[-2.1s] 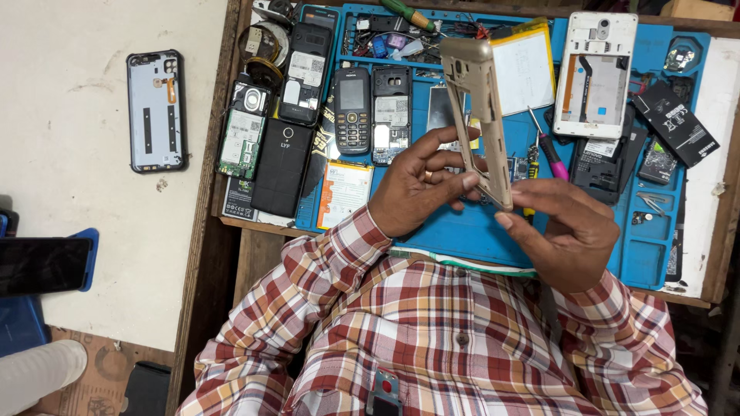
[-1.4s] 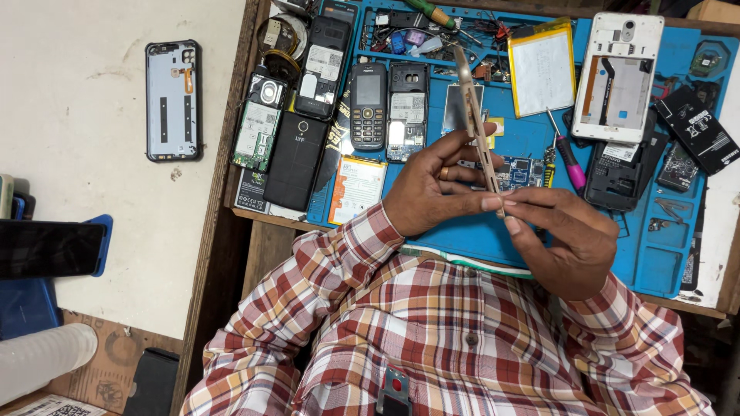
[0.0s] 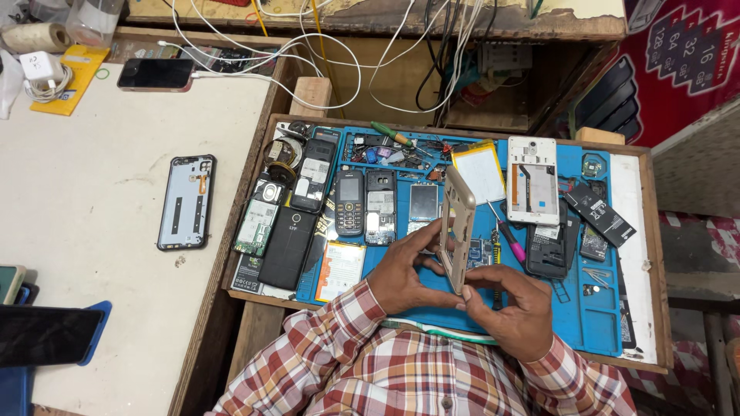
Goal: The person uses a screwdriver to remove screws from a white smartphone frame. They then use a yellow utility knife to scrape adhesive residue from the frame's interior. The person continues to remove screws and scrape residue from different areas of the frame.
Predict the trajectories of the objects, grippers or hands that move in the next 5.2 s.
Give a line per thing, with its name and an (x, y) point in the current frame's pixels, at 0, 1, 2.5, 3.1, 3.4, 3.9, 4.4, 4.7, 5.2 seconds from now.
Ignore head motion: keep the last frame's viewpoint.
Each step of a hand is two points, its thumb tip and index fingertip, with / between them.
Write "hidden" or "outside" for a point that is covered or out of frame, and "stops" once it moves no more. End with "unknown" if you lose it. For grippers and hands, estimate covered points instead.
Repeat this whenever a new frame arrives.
gold and white smartphone frame: (457, 229) (482, 230) (464, 215) (486, 242) (491, 255) (461, 283) (462, 277) (451, 284) (447, 267)
left hand: (461, 306)/(450, 211) (461, 310)/(452, 219) (442, 264)/(452, 242) (444, 268)/(461, 256) (448, 279)/(463, 270) (463, 259)/(470, 224) (468, 244)/(471, 229) (474, 263)/(470, 253) (467, 238)/(464, 230)
right hand: (463, 289)/(466, 270) (485, 272)/(487, 247) (471, 271)/(488, 222) (528, 249)/(516, 225) (527, 248)/(512, 238) (487, 276)/(479, 264) (488, 272)/(476, 269) (472, 281)/(470, 283) (466, 283)/(463, 292)

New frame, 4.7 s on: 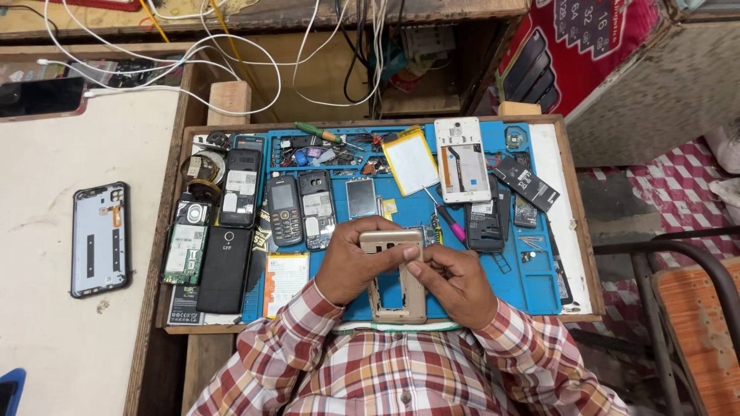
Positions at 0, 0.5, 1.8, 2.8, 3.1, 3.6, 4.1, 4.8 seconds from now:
gold and white smartphone frame: (394, 275) (387, 259) (391, 228) (330, 213) (332, 216) (337, 222) (352, 236) (377, 242)
yellow and black screwdriver: (438, 235) (438, 235) (438, 235) (438, 235) (432, 267) (433, 251) (447, 256) (437, 245)
left hand: (412, 251)/(408, 242) (400, 229)/(397, 221) (385, 241)/(382, 202) (293, 212)/(348, 193) (299, 210)/(354, 193) (312, 215)/(356, 199) (325, 205)/(382, 213) (339, 214)/(380, 182)
right hand: (414, 269)/(414, 271) (408, 272)/(409, 281) (421, 258)/(413, 236) (443, 272)/(418, 256) (438, 273)/(420, 257) (430, 246)/(424, 228) (424, 251)/(426, 234) (431, 251)/(430, 227)

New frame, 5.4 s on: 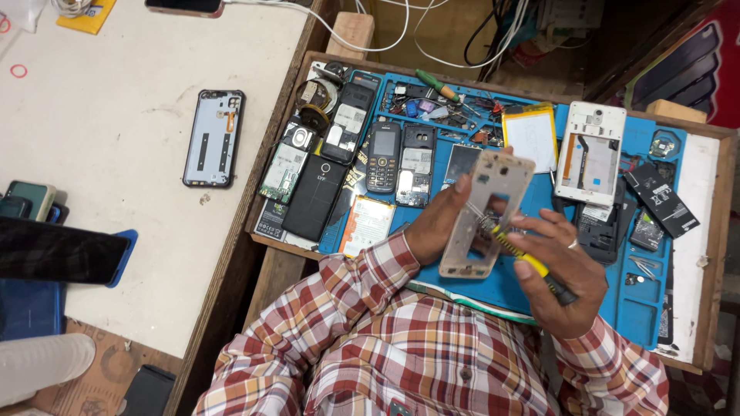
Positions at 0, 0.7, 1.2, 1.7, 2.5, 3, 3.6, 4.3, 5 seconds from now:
gold and white smartphone frame: (486, 215) (457, 181) (454, 178) (462, 189) (477, 213) (475, 216) (476, 215) (422, 182) (418, 179)
yellow and black screwdriver: (526, 259) (500, 280) (526, 271) (539, 257) (569, 246) (565, 250) (576, 261) (483, 285) (524, 274)
left hand: (462, 175)/(505, 163) (417, 152)/(482, 153) (413, 152)/(478, 150) (427, 156)/(486, 155) (449, 169)/(510, 188) (448, 169)/(511, 194) (444, 169)/(512, 194) (383, 148)/(443, 139) (381, 148)/(427, 142)
right hand: (519, 260)/(516, 237) (492, 283)/(485, 267) (516, 271)/(509, 258) (529, 255)/(536, 237) (554, 242)/(563, 224) (548, 248)/(557, 232) (559, 255)/(567, 239) (477, 286)/(473, 272) (514, 271)/(515, 262)

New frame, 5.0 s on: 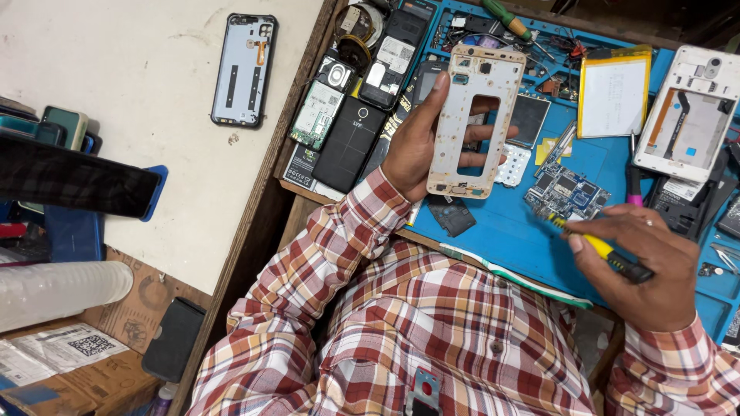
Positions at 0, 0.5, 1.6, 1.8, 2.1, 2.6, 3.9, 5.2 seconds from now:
gold and white smartphone frame: (475, 122) (478, 118) (540, 195) (540, 195) (542, 196) (549, 196) (538, 219) (539, 211)
yellow and black screwdriver: (594, 244) (602, 251) (635, 224) (639, 225) (598, 231) (639, 259) (682, 247) (715, 225)
blue circuit board: (567, 193) (570, 195) (598, 192) (598, 192) (598, 192) (598, 192) (615, 174) (535, 113)
pink and black screwdriver: (634, 185) (634, 185) (634, 185) (634, 185) (634, 185) (634, 185) hidden (656, 206)
left hand: (436, 81)/(491, 78) (439, 82)/(490, 74) (512, 172)/(523, 138) (495, 161)/(509, 130) (543, 242)/(558, 164) (522, 243)/(570, 164) (606, 176)/(626, 145) (512, 239)/(543, 179)
right hand: (572, 238)/(575, 228) (583, 245)/(591, 237) (620, 216)/(631, 215) (619, 216)/(628, 212) (580, 229)/(586, 218) (617, 253)/(627, 245) (663, 235)/(671, 232) (693, 217)/(703, 217)

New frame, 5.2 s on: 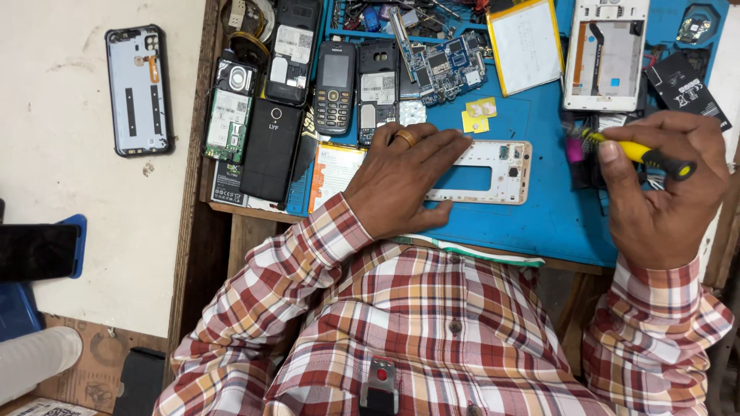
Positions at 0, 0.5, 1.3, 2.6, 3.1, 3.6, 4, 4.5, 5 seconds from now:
gold and white smartphone frame: (468, 171) (471, 172) (476, 160) (490, 162) stops
yellow and black screwdriver: (630, 150) (631, 148) (629, 150) (610, 153) (607, 154) (611, 154) (626, 153) (607, 155) (599, 158)
pink and black screwdriver: (573, 143) (575, 116) stops
left hand: (448, 206)/(463, 138) (441, 215)/(459, 138) (448, 208)/(445, 145) (468, 209)/(458, 142) stops
right hand: (609, 147)/(619, 145) (610, 147)/(655, 119) (614, 156)/(685, 117) (591, 154)/(647, 112) (581, 160)/(631, 115) (586, 161)/(643, 116) (603, 152)/(672, 112) (583, 160)/(644, 123) (576, 165)/(621, 127)

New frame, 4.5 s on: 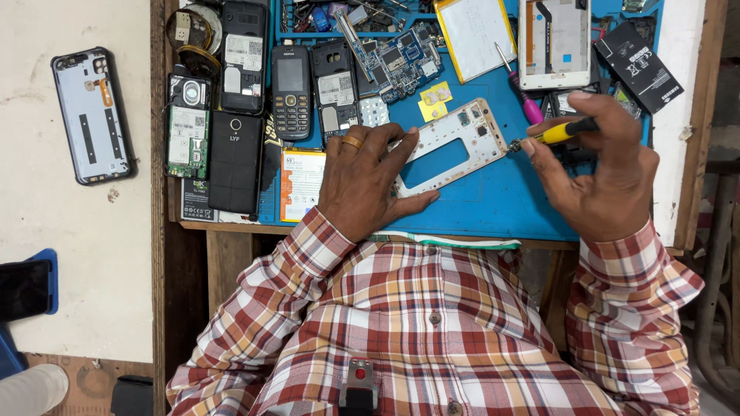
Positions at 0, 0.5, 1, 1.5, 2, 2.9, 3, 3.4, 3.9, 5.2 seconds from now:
gold and white smartphone frame: (447, 151) (446, 153) (446, 152) (446, 152) (447, 151) (447, 152) (446, 153) (449, 153) (446, 173) (441, 176)
yellow and black screwdriver: (553, 135) (544, 139) (552, 134) (553, 133) (551, 135) (558, 135) (553, 135) (585, 121) (532, 125) (479, 119)
left hand: (433, 199)/(412, 134) (433, 199)/(410, 134) (433, 199)/(410, 134) (434, 199)/(409, 133) (433, 200)/(409, 134) (434, 200)/(410, 134) (434, 200)/(410, 134) (432, 199)/(415, 134) (428, 215)/(420, 139) (425, 217)/(417, 139)
right hand: (532, 142)/(580, 100) (525, 148)/(559, 107) (527, 138)/(576, 91) (520, 140)/(576, 91) (519, 138)/(572, 94) (528, 142)/(587, 98) (526, 143)/(572, 99) (549, 136)/(623, 85) (507, 136)/(567, 88) (449, 129)/(490, 81)

